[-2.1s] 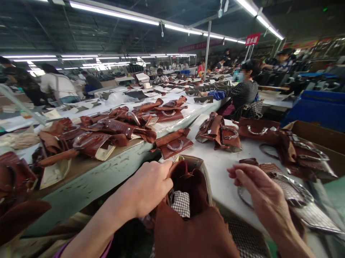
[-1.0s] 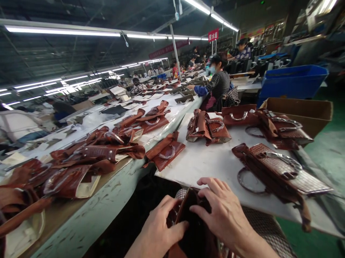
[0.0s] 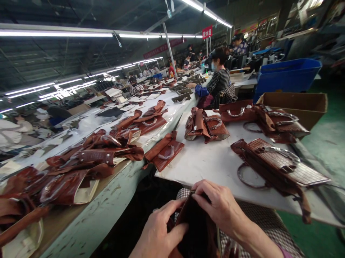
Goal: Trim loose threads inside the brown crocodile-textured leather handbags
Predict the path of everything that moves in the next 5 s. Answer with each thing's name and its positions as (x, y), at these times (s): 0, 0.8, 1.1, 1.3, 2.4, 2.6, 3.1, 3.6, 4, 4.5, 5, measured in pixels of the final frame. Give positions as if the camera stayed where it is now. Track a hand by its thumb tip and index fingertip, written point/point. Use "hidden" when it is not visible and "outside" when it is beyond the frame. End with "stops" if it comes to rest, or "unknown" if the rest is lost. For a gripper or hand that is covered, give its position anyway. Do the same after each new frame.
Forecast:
brown crocodile-textured leather handbag: (197, 233) (199, 254) (196, 252) (198, 252) (199, 234) (202, 237) (196, 230) (198, 229) (199, 232) (200, 233) (214, 236)
left hand: (185, 225)/(191, 199) (188, 240)/(187, 214) (178, 234)/(182, 237) (173, 238)/(171, 254) (197, 197)/(202, 193) (192, 195)/(194, 202) (180, 197)/(186, 195) (193, 193)/(194, 195) (190, 193)/(193, 198) (196, 195)/(200, 200) (200, 200)/(203, 205)
right hand: (196, 196)/(198, 199) (194, 195)/(191, 197) (192, 196)/(189, 202) (191, 198)/(187, 201) unknown

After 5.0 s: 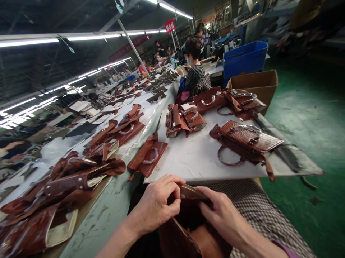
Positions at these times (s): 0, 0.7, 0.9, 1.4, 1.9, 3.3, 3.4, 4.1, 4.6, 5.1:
brown crocodile-textured leather handbag: (191, 229) (195, 231) (196, 231) (192, 232) (185, 235) (188, 236) (189, 236) (190, 235) (191, 234) (188, 236)
left hand: (175, 199)/(177, 204) (179, 190)/(179, 197) (180, 189)/(179, 196) (180, 195)/(179, 203) (168, 210)/(168, 204) (168, 200)/(173, 205) (168, 201)/(172, 206) (167, 201)/(170, 207) (170, 198)/(171, 204) (165, 208)/(170, 207)
right hand: (202, 205)/(189, 192) (197, 202)/(189, 201) (197, 199)/(191, 204) (192, 205)/(184, 204) (182, 202)/(184, 210) (185, 203)/(188, 212) (184, 203)/(187, 212) (182, 200)/(178, 199) (182, 198)/(180, 201) (180, 200)/(178, 203)

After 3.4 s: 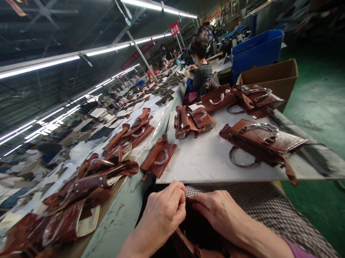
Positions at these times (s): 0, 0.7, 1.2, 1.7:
left hand: (179, 201)/(183, 206) (178, 201)/(181, 207) (181, 198)/(182, 204) (177, 208)/(181, 207)
right hand: (195, 204)/(198, 213) (193, 200)/(189, 200) (193, 198)/(190, 201) (191, 201)/(189, 203)

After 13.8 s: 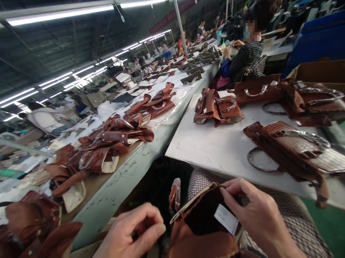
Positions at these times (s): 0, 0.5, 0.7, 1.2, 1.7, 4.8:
brown crocodile-textured leather handbag: (204, 226) (205, 222) (205, 220) (207, 216) (205, 217) (194, 191)
left hand: (166, 230)/(164, 237) (187, 208)/(187, 207) (185, 204)/(188, 206) (189, 202)/(192, 206) (197, 196)/(197, 203) (190, 171)/(187, 169)

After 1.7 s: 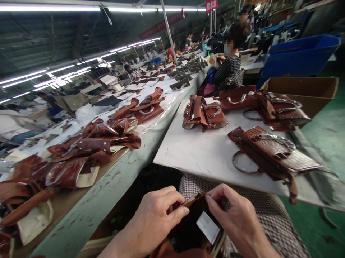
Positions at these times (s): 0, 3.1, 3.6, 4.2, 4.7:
brown crocodile-textured leather handbag: (193, 231) (182, 202) (151, 200) (167, 192) (179, 192)
left hand: (185, 207)/(185, 215) (178, 180)/(175, 178) (179, 185)/(178, 179) (158, 175)/(160, 174) (164, 182)/(169, 176)

